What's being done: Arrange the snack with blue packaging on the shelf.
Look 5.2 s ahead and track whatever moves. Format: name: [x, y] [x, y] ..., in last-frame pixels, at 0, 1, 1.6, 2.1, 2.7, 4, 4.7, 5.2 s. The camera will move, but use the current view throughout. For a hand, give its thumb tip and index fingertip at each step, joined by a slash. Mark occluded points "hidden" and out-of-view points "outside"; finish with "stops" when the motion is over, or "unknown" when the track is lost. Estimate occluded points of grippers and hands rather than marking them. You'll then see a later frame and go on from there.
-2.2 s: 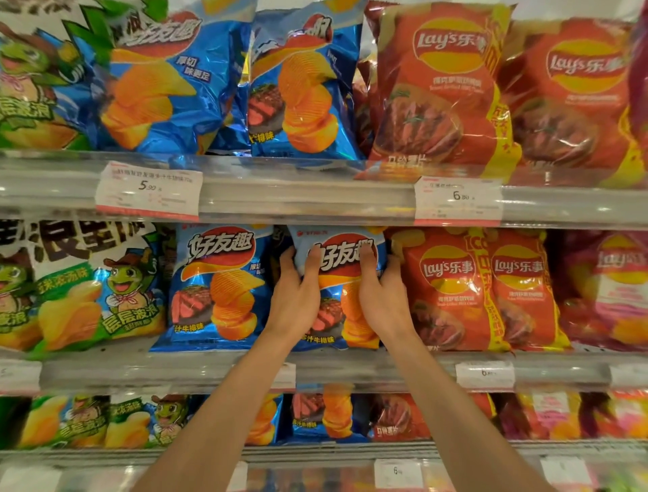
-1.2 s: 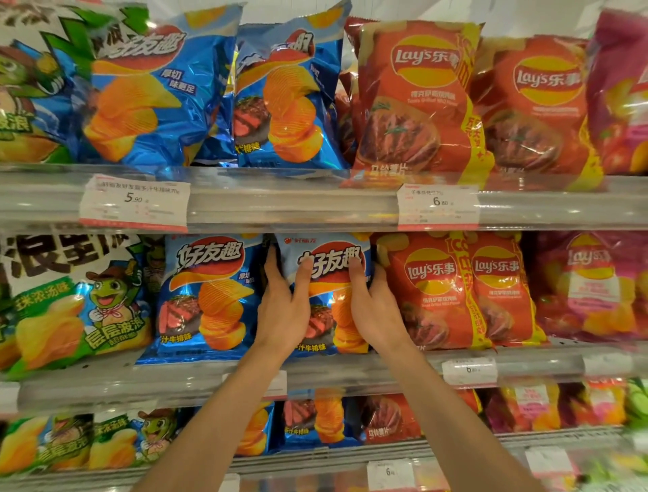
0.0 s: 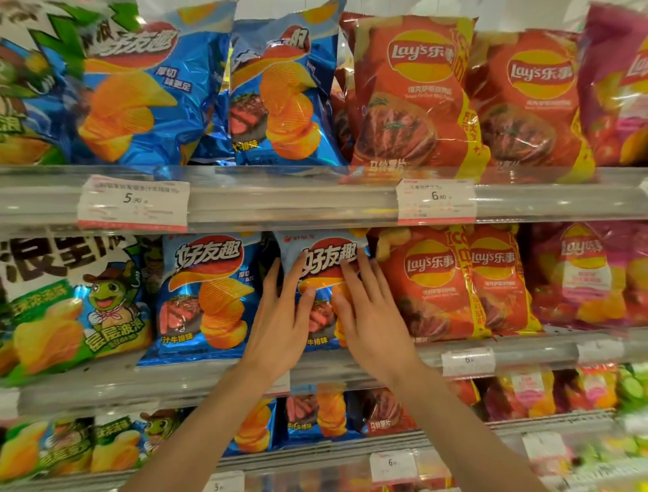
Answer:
blue chip bag: [206, 298] [206, 298] [206, 298] [214, 296] [221, 294] [213, 297] [219, 297] [214, 298]
left hand: [311, 287]/[302, 249] [176, 381]/[191, 353] [153, 342]/[156, 320] [192, 273]/[166, 252] [179, 251]/[183, 243] [213, 282]/[170, 235] [200, 273]/[193, 236] [176, 308]/[173, 274]
right hand: [338, 292]/[344, 258] [346, 393]/[337, 382] [303, 352]/[295, 343] [210, 266]/[256, 264] [239, 253]/[252, 257] [291, 294]/[326, 256] [224, 283]/[244, 247] [240, 302]/[246, 285]

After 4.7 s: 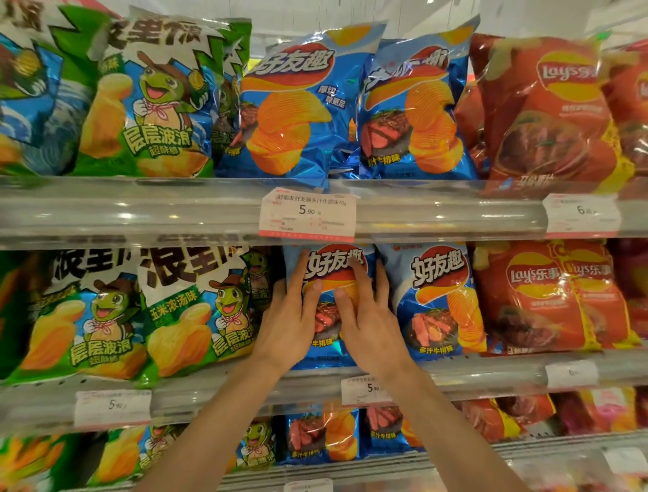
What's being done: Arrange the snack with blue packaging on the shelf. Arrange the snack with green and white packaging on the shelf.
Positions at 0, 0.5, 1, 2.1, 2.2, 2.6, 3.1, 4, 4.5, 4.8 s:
green and white chip bag: [197, 309] [197, 309] [197, 309] [203, 302] [211, 304] [224, 307] [215, 308] stops
left hand: [317, 281]/[306, 245] [299, 315]/[294, 282] [197, 374]/[213, 352] [183, 293]/[147, 264] [189, 288]/[162, 264] [180, 264]/[168, 255] [167, 271]/[145, 242] [195, 284]/[173, 245] [209, 309]/[178, 253] [213, 307]/[183, 253]
right hand: [340, 291]/[353, 255] [358, 310]/[357, 293] [354, 389]/[347, 374] [212, 285]/[230, 276] [222, 287]/[236, 278] [233, 262]/[259, 259] [235, 270]/[261, 253] [219, 290]/[250, 247] [292, 301]/[314, 265] [295, 303]/[314, 265]

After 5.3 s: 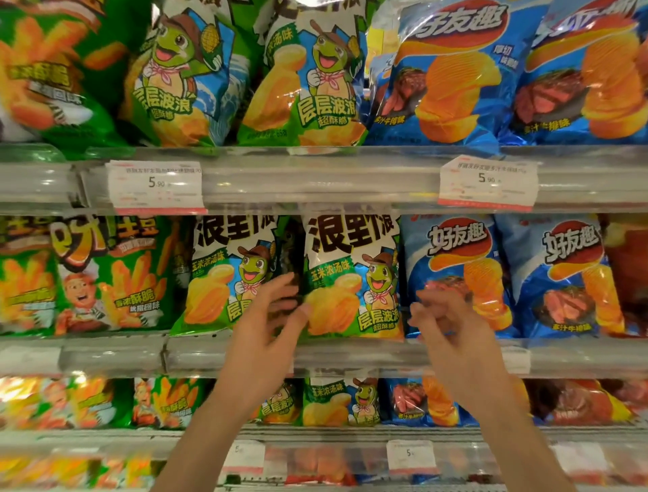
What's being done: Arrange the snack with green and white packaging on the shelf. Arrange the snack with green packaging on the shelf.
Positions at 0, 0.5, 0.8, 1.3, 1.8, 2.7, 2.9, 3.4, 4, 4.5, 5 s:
left hand: [306, 310]/[298, 276] [221, 337]/[227, 321] [173, 312]/[176, 281] [224, 244]/[206, 225] [208, 242]/[186, 219] [216, 255]/[197, 213] [232, 268]/[197, 214] [236, 269]/[203, 216] [144, 326]/[151, 291] [67, 352]/[80, 332] [30, 314]/[33, 293]
right hand: [416, 308]/[415, 297] [368, 353]/[361, 350] [295, 336]/[291, 327] [231, 241]/[284, 227] [242, 240]/[286, 222] [245, 247]/[270, 217] [299, 265]/[332, 230] [302, 269]/[337, 228] [257, 343]/[263, 331] [223, 377]/[223, 366] [181, 334]/[186, 321]

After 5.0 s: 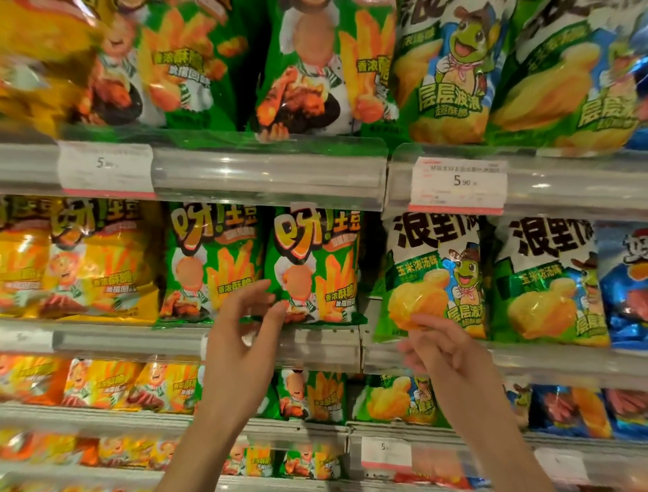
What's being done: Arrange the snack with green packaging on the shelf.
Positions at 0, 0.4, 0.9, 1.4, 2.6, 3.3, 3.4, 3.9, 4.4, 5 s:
green potato stick bag: [316, 266] [316, 268] [321, 270] [323, 270] [325, 272] [329, 269] stops
left hand: [278, 306]/[273, 285] [309, 250]/[276, 221] [310, 220]/[283, 207] [300, 231]/[276, 196] [341, 270]/[310, 213] [315, 280]/[294, 232] [302, 295]/[290, 254] [244, 350]/[247, 336] [157, 325]/[172, 316] [181, 232]/[181, 224]
right hand: [412, 333]/[406, 319] [339, 249]/[369, 235] [346, 226]/[363, 224] [350, 234]/[386, 210] [395, 270]/[421, 233] [403, 280]/[425, 252] [408, 297]/[421, 274] [376, 371]/[369, 363] [302, 348]/[294, 342] [217, 223]/[269, 223]

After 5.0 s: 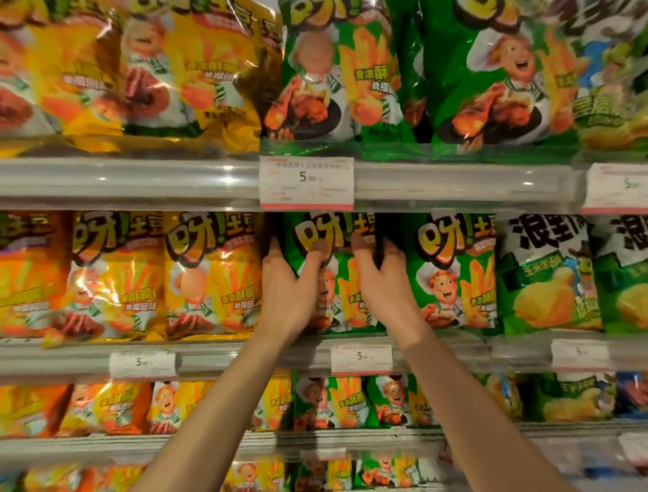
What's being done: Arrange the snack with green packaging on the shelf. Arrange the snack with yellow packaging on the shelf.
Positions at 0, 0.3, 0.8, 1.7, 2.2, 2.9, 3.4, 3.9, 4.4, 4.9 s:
green potato stick bag: [332, 272] [335, 272] [342, 275] [344, 275] stops
yellow potato stick bag: [213, 276] [213, 276] [213, 276] [213, 276] [213, 276] [213, 276] [213, 276] [213, 276] [215, 275] [237, 278]
left hand: [324, 243]/[294, 236] [314, 239]/[286, 233] [315, 234]/[291, 229] [363, 269]/[349, 226] [324, 257]/[289, 229] [321, 272]/[293, 240] [238, 350]/[250, 340] [187, 356]/[200, 346] [180, 287]/[155, 252] [210, 257]/[184, 237]
right hand: [355, 233]/[377, 231] [352, 233]/[365, 237] [369, 233]/[380, 234] [423, 263]/[465, 219] [367, 262]/[402, 228] [370, 267]/[380, 254] [373, 375]/[368, 364] [358, 370]/[351, 363] [247, 307]/[249, 301] [235, 250]/[270, 243]

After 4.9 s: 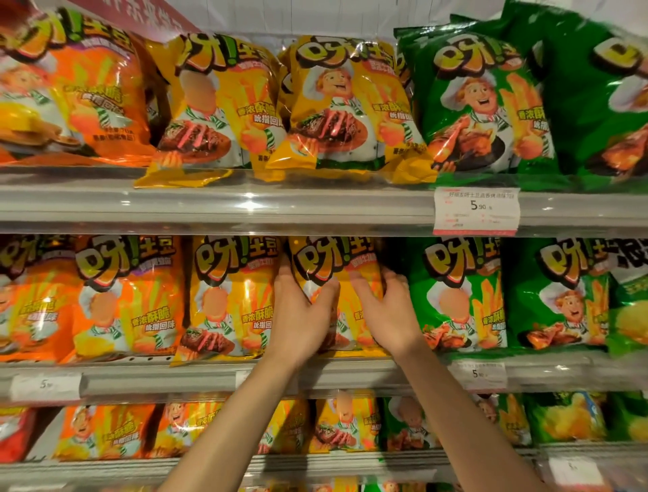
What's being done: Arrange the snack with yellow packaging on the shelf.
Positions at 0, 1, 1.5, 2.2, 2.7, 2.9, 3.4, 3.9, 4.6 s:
yellow potato stick bag: [233, 298] [233, 298] [233, 298] [233, 298] [233, 298] [233, 298] [245, 297] [252, 296] [251, 298]
left hand: [334, 277]/[298, 257] [326, 264]/[320, 233] [331, 265]/[316, 235] [279, 387]/[287, 377] [196, 362]/[209, 354] [173, 334]/[181, 329] [227, 269]/[209, 267] [217, 257]/[197, 247] [229, 269]/[202, 249]
right hand: [353, 270]/[370, 263] [356, 278]/[377, 244] [359, 277]/[382, 240] [419, 393]/[407, 379] [344, 387]/[336, 380] [291, 352]/[282, 351] [247, 273]/[284, 275] [259, 275]/[278, 273] [300, 283]/[337, 261]

